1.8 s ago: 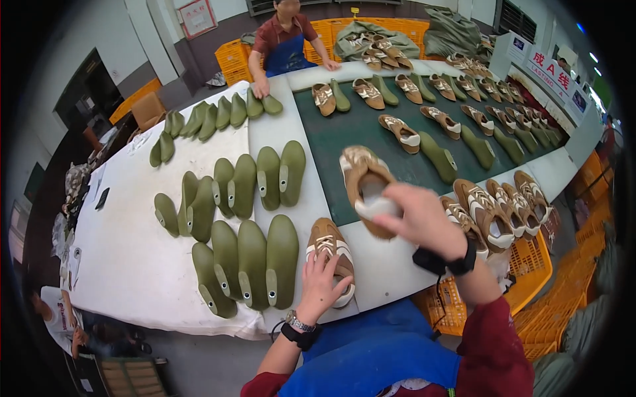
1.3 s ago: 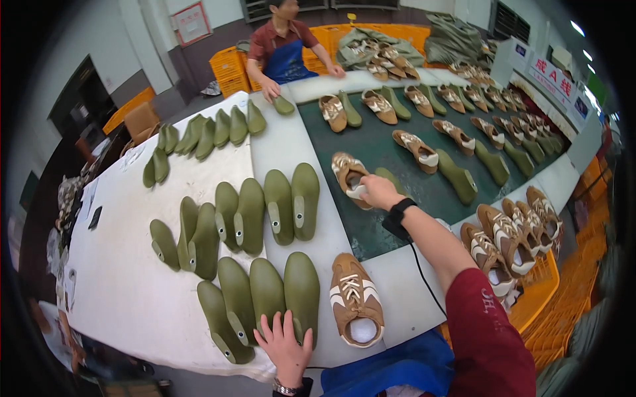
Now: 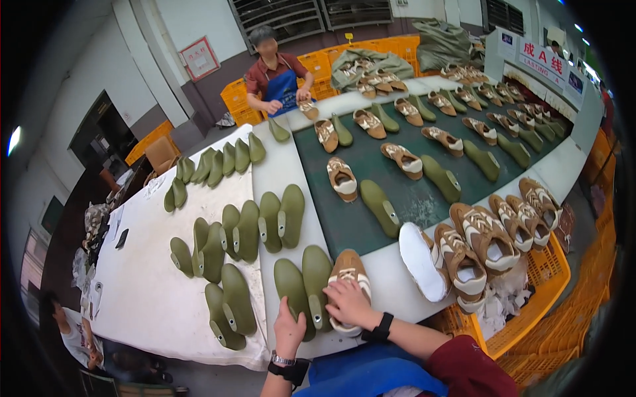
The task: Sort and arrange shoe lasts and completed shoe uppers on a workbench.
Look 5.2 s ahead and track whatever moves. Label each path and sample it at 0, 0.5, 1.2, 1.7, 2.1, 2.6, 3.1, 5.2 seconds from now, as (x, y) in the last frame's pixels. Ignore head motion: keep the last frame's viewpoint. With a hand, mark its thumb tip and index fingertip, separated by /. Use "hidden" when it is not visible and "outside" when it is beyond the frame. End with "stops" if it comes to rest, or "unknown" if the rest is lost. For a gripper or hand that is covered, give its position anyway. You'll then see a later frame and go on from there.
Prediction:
brown and white shoe upper: (349, 288) (350, 290) (372, 282) (392, 270) stops
green shoe last: (318, 285) (316, 278) (310, 291) (318, 289) (318, 289) (318, 289) (315, 286) (327, 223)
green shoe last: (292, 295) (290, 286) (280, 292) (285, 289) (285, 289) (285, 289) (285, 289) (285, 299)
left hand: (302, 317)/(284, 300) (329, 308)/(315, 292) (318, 315)/(305, 301) (309, 311)/(299, 295) (286, 311)/(279, 299) (285, 312)/(278, 302) (298, 316)/(292, 310) (324, 312)/(320, 314)
right hand: (326, 307)/(325, 291) (332, 310)/(329, 293) (355, 300)/(351, 286) (395, 316)/(383, 307) (288, 333)/(284, 322) (287, 317)/(288, 313) (306, 317)/(299, 311) (344, 239)/(339, 235)

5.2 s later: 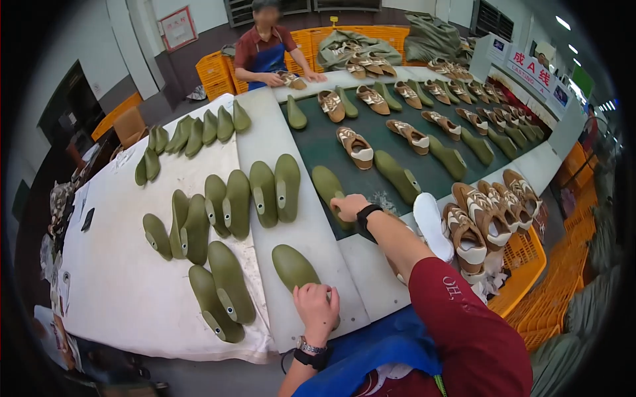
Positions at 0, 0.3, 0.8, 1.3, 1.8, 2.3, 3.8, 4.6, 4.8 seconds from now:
brown and white shoe upper: (401, 248) (401, 248) (400, 243) (363, 257) (357, 306) (366, 249) (324, 262) (378, 179) (388, 176)
green shoe last: (331, 195) (337, 194) (363, 193) stops
left hand: (335, 290)/(330, 292) (334, 289)/(330, 290) (328, 289)/(324, 289) (326, 287)/(322, 287) (299, 288)/(298, 292) (277, 275)/(285, 269) (329, 298)/(321, 289) (330, 294)/(325, 285) (330, 293)/(325, 284)
right hand: (343, 213)/(337, 209) (345, 216)/(339, 212) (402, 285)/(398, 272) (414, 248)/(397, 248) (399, 271)/(392, 285) (415, 261)/(394, 256) (339, 284)/(339, 270) (366, 232)/(364, 233) (383, 217)/(370, 220)

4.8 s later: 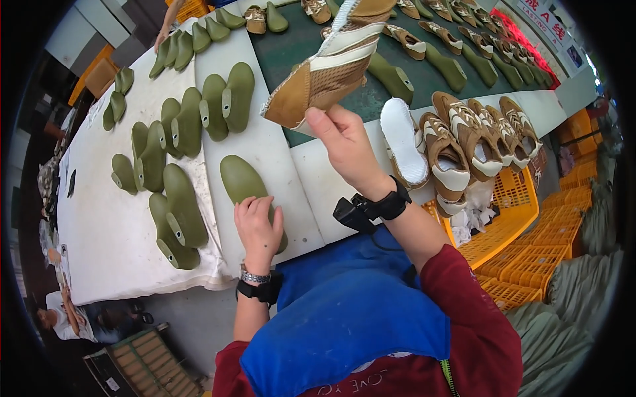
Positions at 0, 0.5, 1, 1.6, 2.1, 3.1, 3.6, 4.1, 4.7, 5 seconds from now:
brown and white shoe upper: (326, 67) (325, 88) (288, 135) (306, 149) (316, 156) (282, 34) (282, 60) (290, 58) stops
right hand: (307, 114)/(297, 120) (348, 130)/(309, 109) (307, 132)/(286, 133) (313, 184)/(312, 174) (336, 199)/(332, 189) (296, 25)/(304, 26) (290, 69)/(286, 57) (243, 195)/(239, 192) (251, 223)/(253, 220) (248, 217)/(251, 213)

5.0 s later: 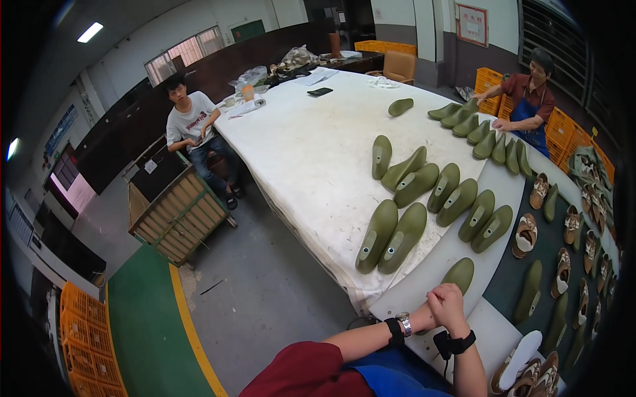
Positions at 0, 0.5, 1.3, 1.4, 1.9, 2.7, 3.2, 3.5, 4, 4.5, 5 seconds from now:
green shoe last: (457, 277) (457, 277) (457, 277) (457, 277) (449, 288) (444, 286) (447, 289) (453, 295) (470, 306) (475, 311) (475, 311)
green shoe last: (402, 238) (402, 238) (402, 238) (402, 238) (402, 238) (403, 237) (424, 267) (431, 271) (458, 282) (459, 288) (462, 289)
green shoe last: (378, 236) (378, 236) (378, 236) (378, 236) (378, 236) (379, 230) (408, 248) (406, 262) (435, 271) (431, 284) (435, 284)
left hand: (449, 316)/(454, 304) (449, 315)/(453, 304) (449, 315)/(452, 305) (449, 315)/(453, 305) (420, 317)/(428, 298) (407, 238)/(388, 234) (421, 275)/(409, 264) (419, 267)/(414, 252) (448, 282)/(444, 263) (443, 296)/(442, 276) (410, 205)/(406, 183)
right hand: (430, 296)/(432, 296) (430, 296)/(432, 296) (429, 295)/(433, 296) (430, 295)/(433, 296) (431, 295)/(433, 289) (432, 287)/(433, 274) (429, 288)/(432, 272) (427, 292)/(435, 277) (443, 294)/(459, 278) (444, 300)/(455, 290) (446, 302)/(456, 291)

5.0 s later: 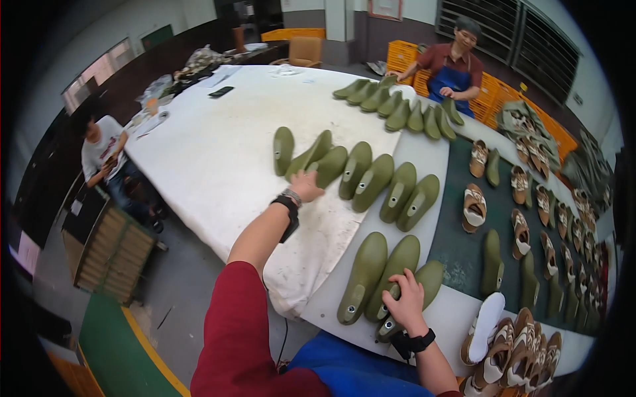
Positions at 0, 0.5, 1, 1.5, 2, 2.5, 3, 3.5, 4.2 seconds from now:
green shoe last: (327, 169) (327, 178) (347, 255) stops
green shoe last: (309, 155) (309, 155) (309, 155) (312, 155) (304, 180) (320, 246) stops
green shoe last: (283, 150) (283, 150) (283, 150) (283, 150) (283, 150) (283, 150) (283, 150) (283, 151) (354, 175)
left hand: (325, 196)/(316, 174) (318, 189)/(306, 181) (331, 279)/(317, 265) (308, 183)/(297, 164) (293, 214)/(289, 182) (308, 275)/(298, 235) (283, 190)/(276, 168) (280, 161)/(269, 152) (345, 192)/(336, 182)

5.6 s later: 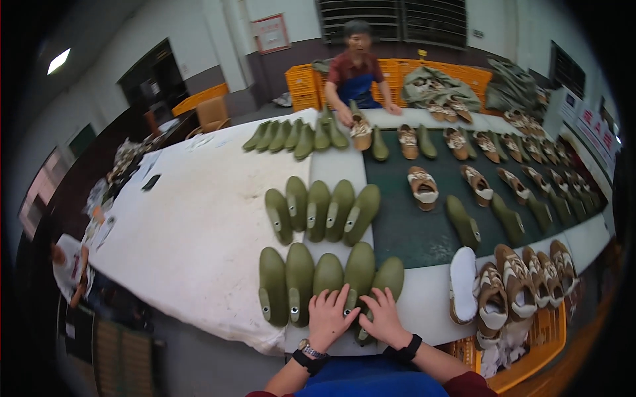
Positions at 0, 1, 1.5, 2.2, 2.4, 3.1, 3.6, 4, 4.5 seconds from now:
green shoe last: (362, 213) (362, 212) (385, 217) (405, 233) (417, 235) stops
brown shoe upper with white sole: (462, 284) (462, 284) (462, 284) (462, 284) (462, 284) (457, 282) (454, 281) (454, 295) (451, 300)
right hand: (361, 316)/(363, 298) (353, 225)/(356, 217) (386, 226)/(382, 221) (406, 248)/(406, 233) (424, 284)/(429, 276) (447, 316)/(458, 302) (445, 313)/(454, 300) (443, 312)/(455, 294) (431, 337)/(441, 318)

